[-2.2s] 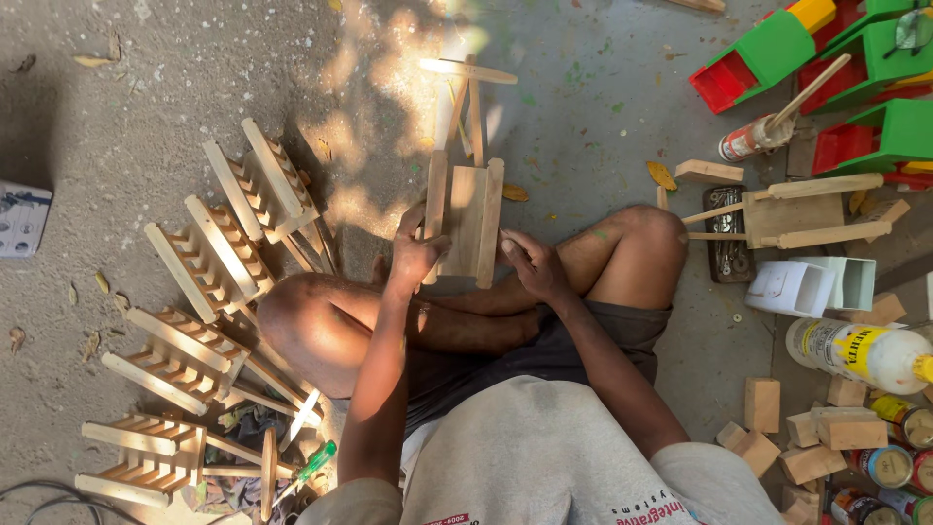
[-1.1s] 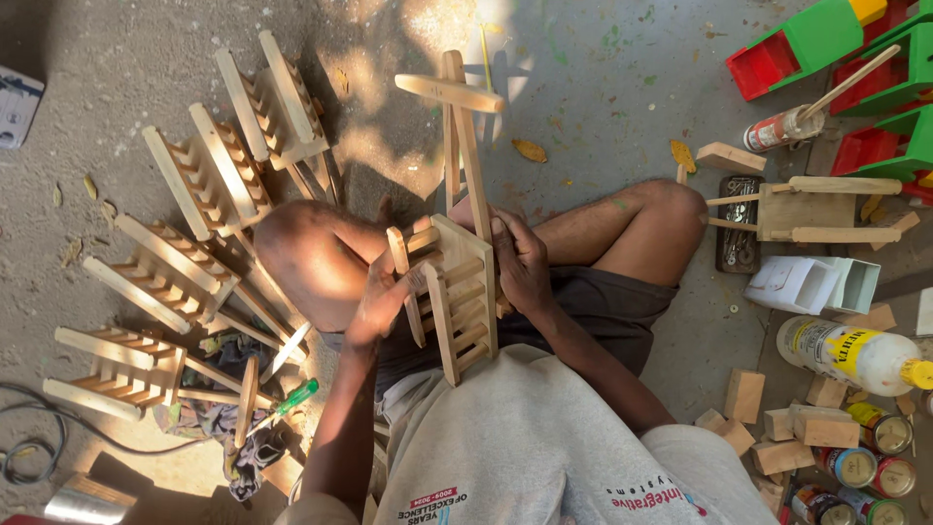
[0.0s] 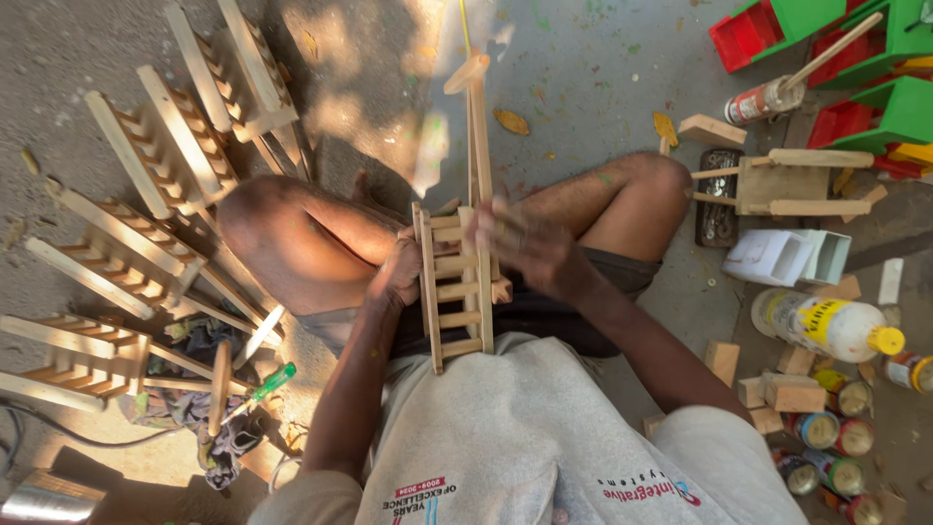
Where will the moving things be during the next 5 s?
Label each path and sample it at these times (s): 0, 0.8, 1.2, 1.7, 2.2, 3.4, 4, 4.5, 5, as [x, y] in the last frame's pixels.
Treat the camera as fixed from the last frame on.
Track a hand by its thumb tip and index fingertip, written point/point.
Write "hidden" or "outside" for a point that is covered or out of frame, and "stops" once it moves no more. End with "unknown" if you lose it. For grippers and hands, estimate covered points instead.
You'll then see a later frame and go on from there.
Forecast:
wooden toy cart: [461, 262] [450, 271] [447, 273] [448, 279] [447, 281] [457, 277] [452, 272] stops
piece of reddish sandpaper: [493, 222] [501, 211] [521, 212] [501, 233] [505, 260] [521, 254] [507, 202] [510, 174] [509, 144]
left hand: [448, 238]/[453, 204] [443, 248]/[447, 211] [439, 249]/[443, 217] [445, 258]/[447, 221] [433, 241]/[449, 220] [441, 237]/[457, 216] [428, 229]/[454, 215] stops
right hand: [508, 246]/[481, 240] [503, 243]/[486, 219] [536, 225]/[540, 207] [487, 236]/[499, 240] [491, 267]/[516, 278] [508, 265]/[513, 237] [496, 213]/[493, 198] [498, 182]/[493, 175] [497, 147]/[494, 143]

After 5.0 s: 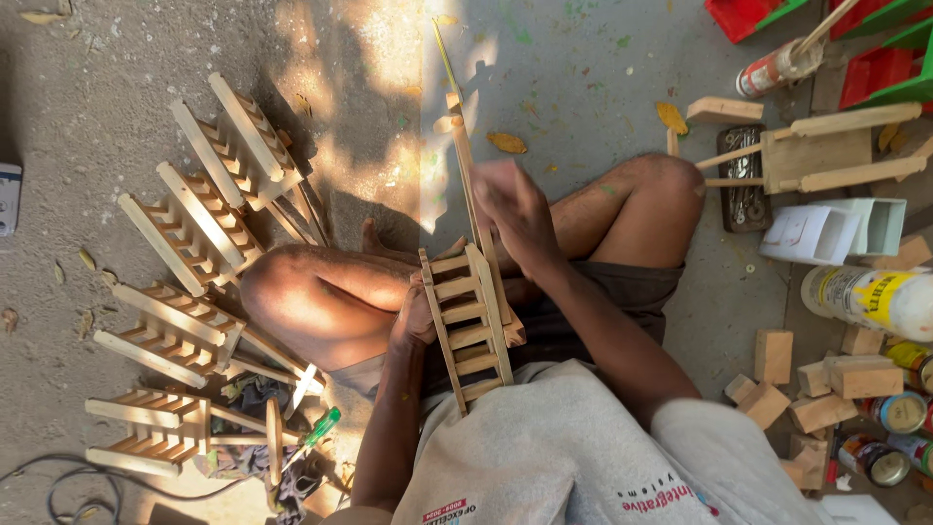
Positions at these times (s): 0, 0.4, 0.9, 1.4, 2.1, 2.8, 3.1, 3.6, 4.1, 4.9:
wooden toy cart: [466, 299] [468, 298] [467, 297] [461, 294] [461, 292] [464, 290] [464, 290] [468, 288] [465, 286] [481, 271]
piece of reddish sandpaper: [494, 178] [492, 155] [475, 112] [471, 93] [484, 107] [483, 102] [476, 82] [496, 135] [503, 190] [540, 228]
left hand: [441, 265]/[460, 243] [443, 268]/[460, 246] [436, 267]/[462, 246] [432, 263]/[462, 241] [440, 261]/[457, 241] [442, 262]/[463, 237] [452, 267]/[465, 234] [454, 269]/[469, 232] [464, 270]/[466, 233] [454, 271]/[453, 225]
right hand: [482, 184]/[480, 178] [473, 157]/[473, 154] [469, 115]/[465, 109] [462, 103]/[459, 99] [463, 114]/[472, 117] [460, 119]/[474, 108] [458, 91]/[474, 92] [479, 148]/[487, 150] [489, 210]/[496, 204] [531, 240]/[540, 236]

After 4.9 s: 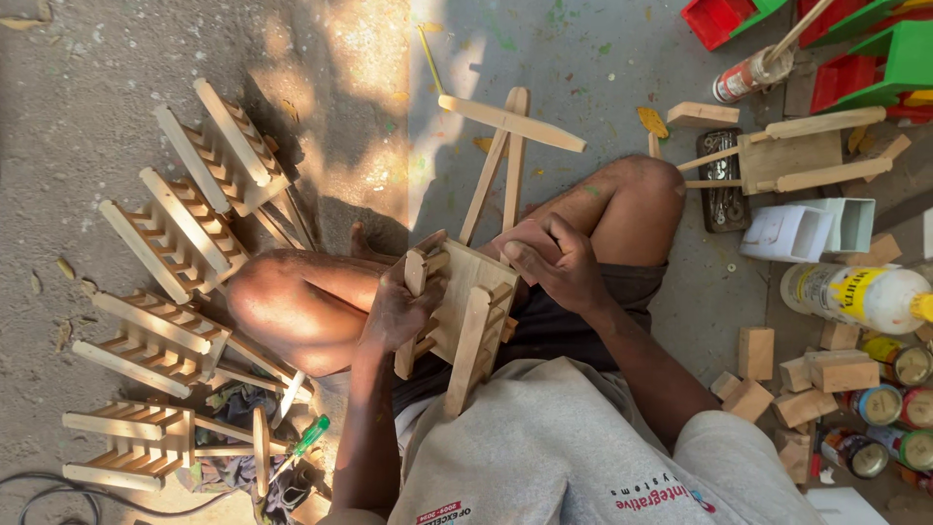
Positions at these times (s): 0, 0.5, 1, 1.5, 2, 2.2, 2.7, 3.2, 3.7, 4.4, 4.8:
wooden toy cart: [466, 284] [478, 291] [484, 301] [474, 300] [478, 301] [474, 301] [476, 301] [485, 301] stops
piece of reddish sandpaper: [525, 241] [509, 259] [529, 227] [512, 243] [522, 219] [527, 195] [511, 239] [493, 226] [494, 210] [476, 245] [503, 195]
left hand: [439, 285]/[438, 238] [441, 299]/[438, 244] [449, 310]/[441, 251] [445, 307]/[434, 254] [442, 311]/[435, 254] [441, 310]/[433, 255] [444, 310]/[438, 253] [455, 314]/[446, 253] stops
right hand: [516, 252]/[525, 248] [505, 267]/[535, 257] [516, 250]/[553, 257] [507, 240]/[533, 245] [515, 217]/[533, 237] [528, 201]/[522, 201] [512, 234]/[511, 231] [496, 231]/[517, 227] [499, 231]/[517, 238] [489, 241]/[514, 247] [501, 209]/[533, 225]

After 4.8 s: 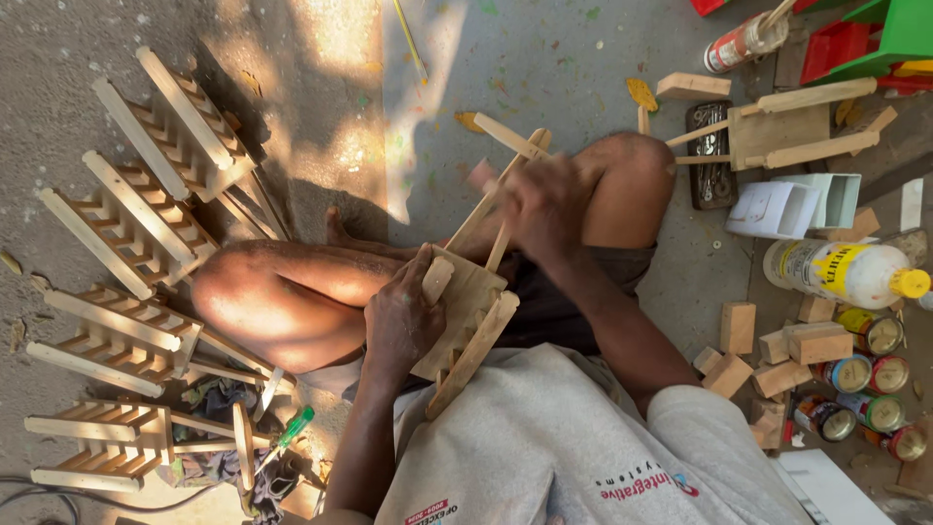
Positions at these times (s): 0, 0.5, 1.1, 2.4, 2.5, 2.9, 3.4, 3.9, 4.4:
wooden toy cart: [465, 292] [467, 289] [462, 287] [459, 287] [458, 286] [460, 285] [461, 287] [463, 284] [441, 251]
piece of reddish sandpaper: [483, 176] [503, 170] [486, 177] [480, 167] [465, 192] [457, 227] [464, 200] [464, 205] [492, 127]
left hand: [435, 306]/[427, 245] [433, 297]/[429, 240] [431, 297]/[422, 237] [427, 293]/[420, 242] [427, 289]/[420, 242] [430, 293]/[422, 242] [432, 292]/[425, 241] [432, 288]/[426, 241] [430, 253]/[412, 201]
right hand: [481, 192]/[515, 207] [510, 178]/[527, 197] [512, 201]/[502, 178] [506, 202]/[488, 174] [496, 211]/[477, 186] [484, 243]/[459, 231] [478, 235]/[461, 212] [487, 231]/[470, 208] [523, 172]/[497, 141]

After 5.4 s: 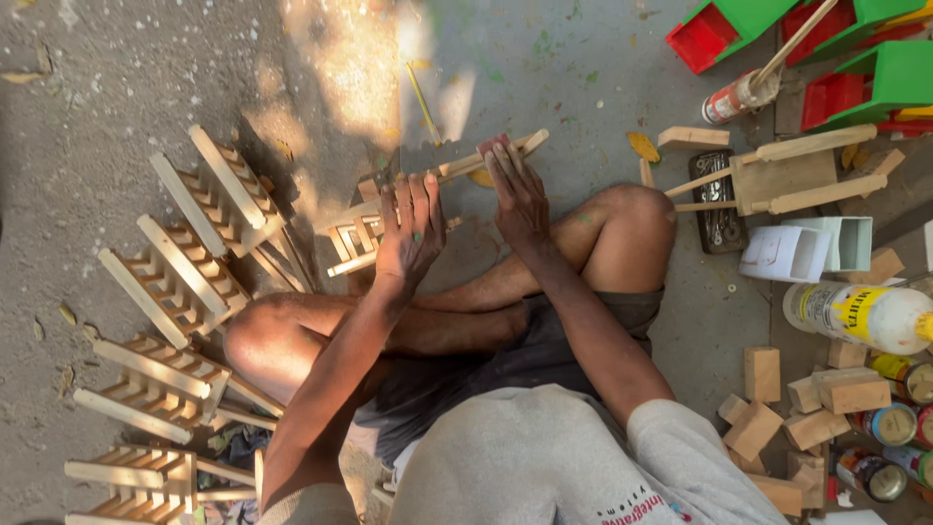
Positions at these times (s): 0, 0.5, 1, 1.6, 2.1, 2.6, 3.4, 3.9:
wooden toy cart: [401, 213] [397, 219] [402, 225] [403, 227] [403, 225] [400, 232] [395, 226] [405, 210]
piece of reddish sandpaper: [493, 149] [486, 154] [452, 171] [479, 163] [497, 157] [503, 158] [450, 173] [495, 175]
left hand: [433, 214]/[425, 174] [425, 217]/[413, 179] [435, 219]/[421, 185] [437, 226]/[421, 190] [433, 223]/[418, 186] [436, 224]/[421, 191] [430, 218]/[418, 179] [414, 184]/[407, 162]
right hand: [508, 184]/[492, 153] [496, 186]/[478, 157] [490, 194]/[460, 169] [485, 184]/[463, 167] [505, 191]/[493, 159] [500, 200]/[500, 159] [482, 199]/[464, 172] [504, 195]/[500, 167]

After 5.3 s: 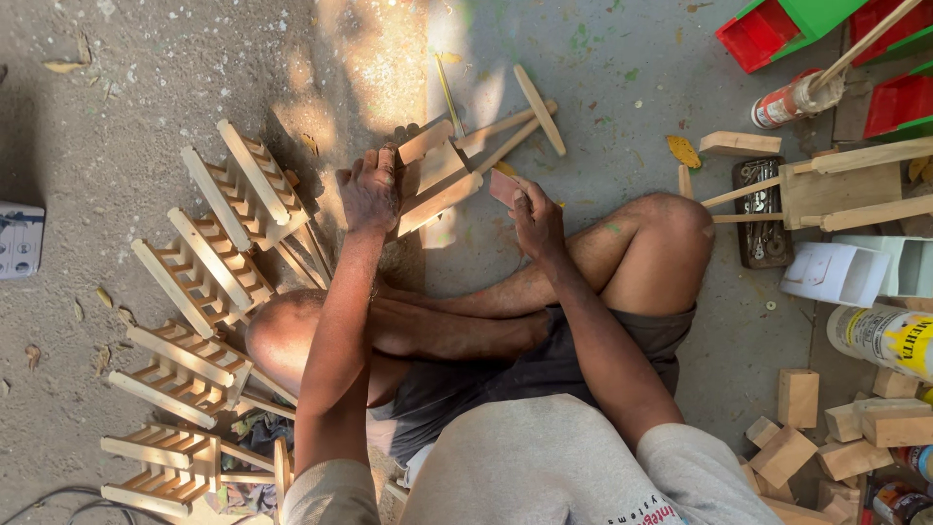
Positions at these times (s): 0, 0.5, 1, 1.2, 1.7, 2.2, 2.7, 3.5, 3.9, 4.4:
wooden toy cart: [430, 175] [423, 162] [421, 173] [420, 185] [441, 208] [452, 223] [456, 227] [458, 233] stops
piece of reddish sandpaper: [506, 188] [504, 190] [500, 188] [500, 188] [520, 182] [512, 181] [508, 189] [517, 160] [478, 146] [484, 143]
left hand: [396, 177]/[388, 145] [387, 167]/[379, 179] [395, 197]/[412, 196] [394, 201]/[413, 196] [416, 210]/[440, 204] [438, 220]/[460, 217] [438, 222]/[459, 220] [437, 229]/[457, 229] [437, 231]/[455, 231] [438, 237]/[456, 239]
right hand: [515, 187]/[511, 173] [515, 184]/[509, 173] [510, 183]/[505, 174] [510, 184]/[502, 173] [531, 184]/[523, 184] [533, 205]/[505, 180] [529, 217]/[493, 191] [534, 186]/[503, 151] [503, 163]/[478, 133] [505, 156]/[469, 139]

